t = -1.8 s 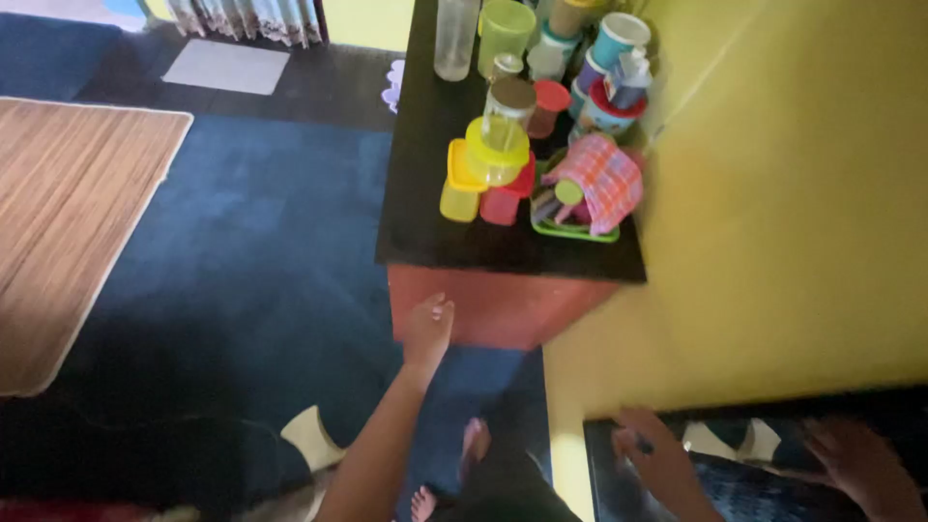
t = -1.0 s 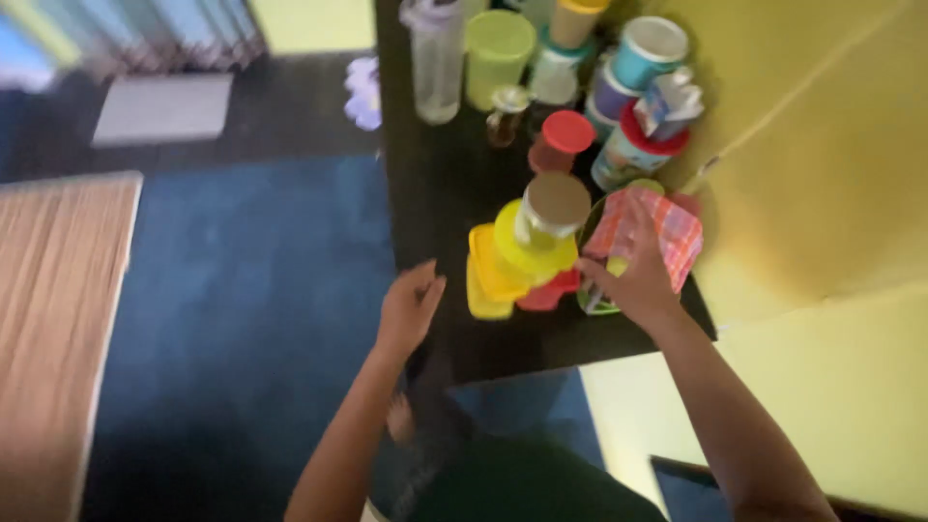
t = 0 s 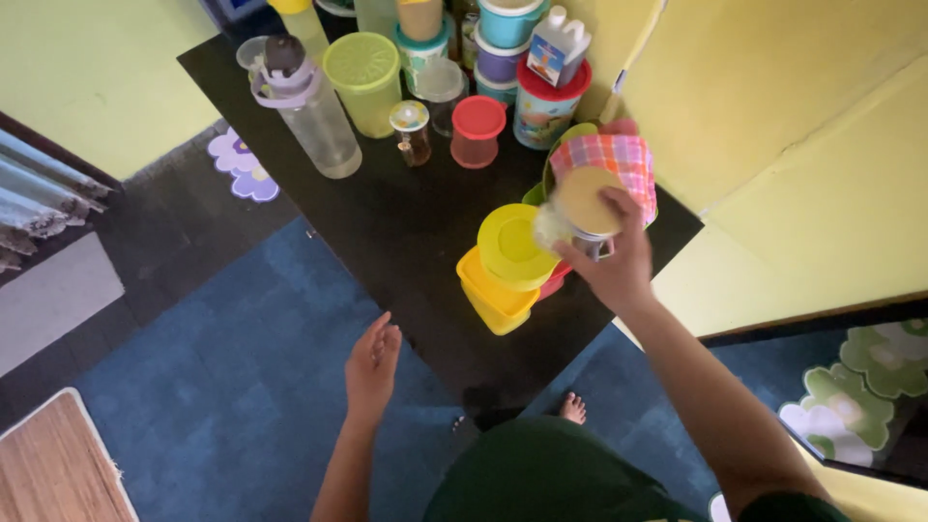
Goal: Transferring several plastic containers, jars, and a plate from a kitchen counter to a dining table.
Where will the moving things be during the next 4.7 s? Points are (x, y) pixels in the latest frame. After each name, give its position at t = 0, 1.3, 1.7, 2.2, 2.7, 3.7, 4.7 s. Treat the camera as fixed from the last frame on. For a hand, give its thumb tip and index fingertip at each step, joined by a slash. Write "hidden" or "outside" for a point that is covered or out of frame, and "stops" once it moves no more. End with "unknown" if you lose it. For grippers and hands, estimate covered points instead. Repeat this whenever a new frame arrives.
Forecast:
clear jar with silver lid: (580, 209) (669, 292) (667, 287) (684, 277) (758, 251) outside hidden
round lime-yellow lidded container: (518, 248) (506, 233) (504, 234) (502, 211) (543, 202) outside outside
left hand: (395, 334)/(388, 315) (520, 277)/(479, 218) (514, 274)/(481, 225) (512, 259)/(474, 203) (532, 250)/(514, 180) outside outside
right hand: (558, 249)/(604, 194) (646, 322)/(704, 279) (645, 319)/(702, 272) (655, 303)/(720, 268) (714, 266)/(809, 244) outside unknown

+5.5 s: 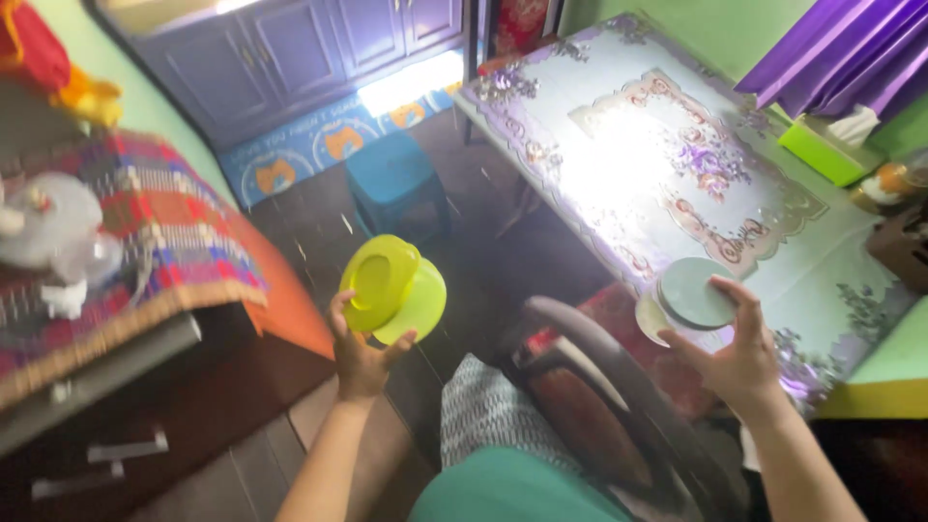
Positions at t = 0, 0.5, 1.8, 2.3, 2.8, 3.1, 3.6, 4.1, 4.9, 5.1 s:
clear jar with silver lid: (686, 303) (639, 187) (703, 127) (747, 101) (750, 97) (750, 97) (750, 97) (750, 97) hidden hidden
round lime-yellow lidded container: (393, 290) (411, 189) (598, 73) (674, 75) (683, 76) (683, 76) (683, 76) (683, 76) hidden hidden
left hand: (411, 329)/(350, 289) (429, 192)/(384, 144) (615, 44)/(614, 7) (675, 52)/(690, 16) (677, 46)/(691, 2) (632, 53)/(639, 34) (569, 91)/(587, 74) (532, 135)/(555, 121) (523, 288)/(533, 307) (619, 366)/(635, 384)
right hand: (665, 336)/(722, 280) (614, 187)/(657, 140) (693, 91)/(743, 88) (737, 65)/(788, 55) (735, 67)/(794, 72) (699, 111)/(727, 108) (613, 164)/(645, 160) (561, 207)/(584, 211) (383, 436)/(391, 452) (416, 486)/(428, 504)

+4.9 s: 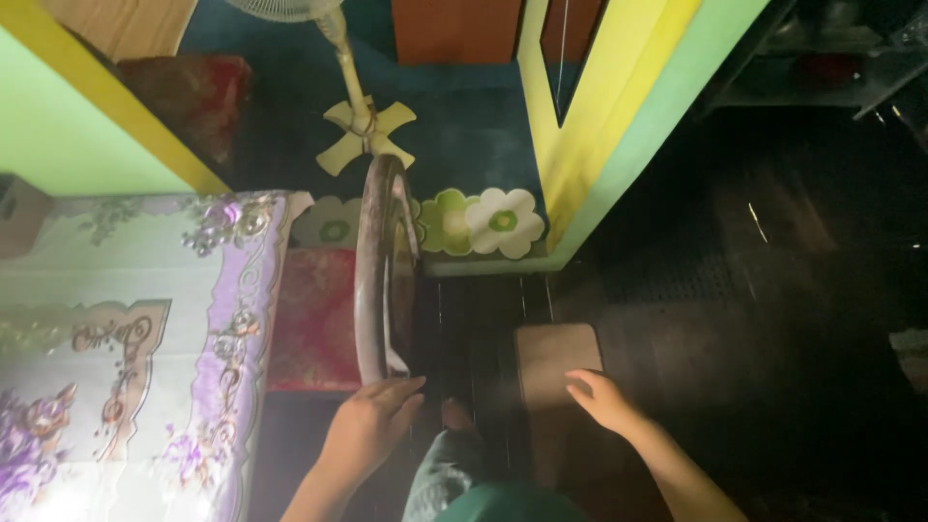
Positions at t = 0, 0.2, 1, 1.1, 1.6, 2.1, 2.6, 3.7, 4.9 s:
left hand: (415, 404)/(418, 382) (407, 287)/(407, 270) (401, 100)/(401, 94) (404, 98)/(404, 91) (420, 2)/(414, 2) outside outside outside outside
right hand: (570, 388)/(567, 374) (566, 332)/(562, 318) (530, 139)/(528, 136) (518, 104)/(517, 102) outside outside outside outside outside

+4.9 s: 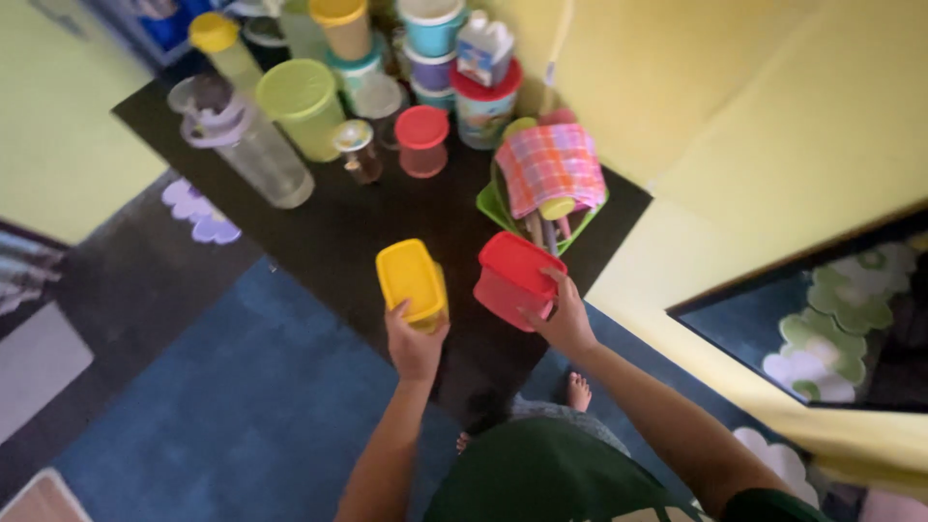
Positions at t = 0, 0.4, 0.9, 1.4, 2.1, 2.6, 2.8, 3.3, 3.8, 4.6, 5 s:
yellow rectangular container: (412, 284) (485, 255) (602, 275) outside outside outside outside outside outside outside outside
red rectangular container: (518, 280) (645, 268) (817, 327) outside outside hidden outside outside hidden hidden hidden
left hand: (444, 315)/(406, 300) (506, 303)/(471, 274) (611, 328)/(593, 281) outside outside outside unknown
right hand: (522, 311)/(547, 269) (633, 308)/(687, 277) (787, 359)/(883, 351) outside unknown

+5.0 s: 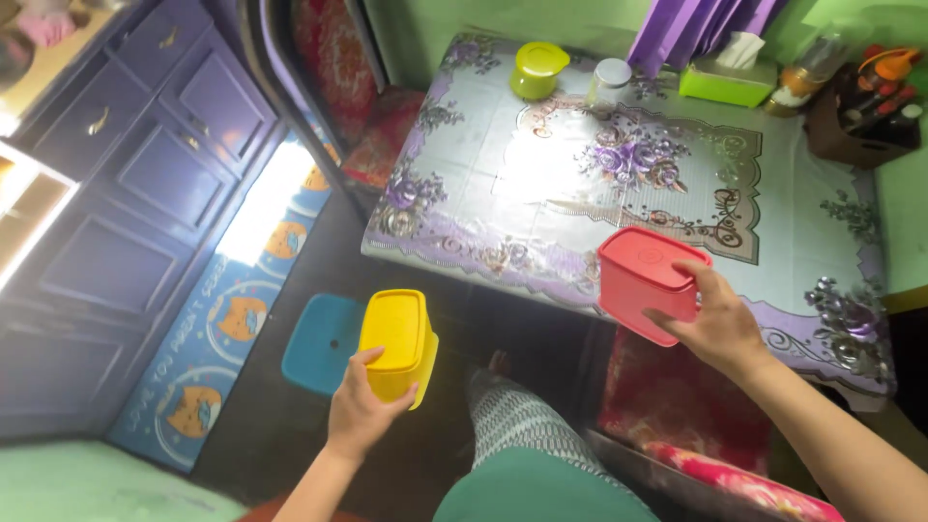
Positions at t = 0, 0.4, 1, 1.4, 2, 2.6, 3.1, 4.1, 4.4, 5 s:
yellow rectangular container: (399, 345) (403, 247) (480, 157) (511, 125) (508, 129) (508, 129) (508, 129) hidden hidden hidden
red rectangular container: (651, 283) (609, 237) (592, 163) (577, 121) (553, 129) (553, 129) (553, 129) hidden hidden hidden
left hand: (413, 387)/(374, 352) (414, 241)/(382, 209) (481, 137)/(469, 106) (507, 104)/(496, 73) (502, 118)/(487, 93) (563, 236)/(572, 223) (810, 436)/(825, 412) outside outside outside
right hand: (651, 314)/(681, 260) (596, 233)/(623, 195) (570, 148)/(607, 127) (549, 103)/(584, 81) (552, 134)/(587, 107) (676, 348)/(695, 344) outside outside outside outside

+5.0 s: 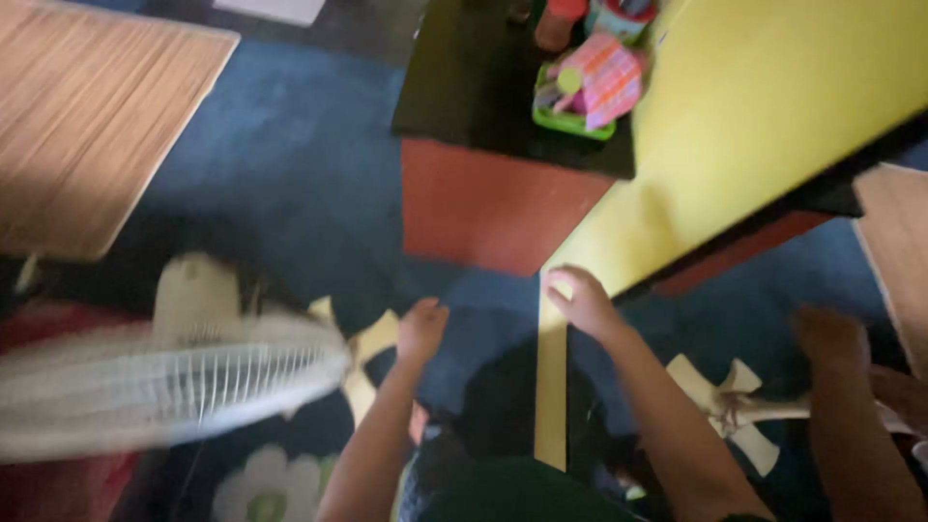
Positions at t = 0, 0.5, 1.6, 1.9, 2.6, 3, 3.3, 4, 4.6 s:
small round red-lidded container: (560, 20) (560, 20) (560, 20) (560, 20) (525, 37) (514, 42) (477, 58) (466, 52) (377, 5)
left hand: (442, 311)/(434, 303) (392, 153)/(388, 159) (395, 30)/(395, 23) (398, 28)/(398, 22) (401, 34)/(402, 26) (404, 31)/(404, 25) (404, 29)/(405, 22) (361, 58)/(357, 54) (312, 50)/(307, 53)
right hand: (546, 289)/(547, 280) (546, 155)/(547, 154) (449, 65)/(454, 66) (468, 26)/(500, 19) (491, 8)/outside (482, 6)/outside (448, 25)/(479, 9) (439, 19)/outside outside

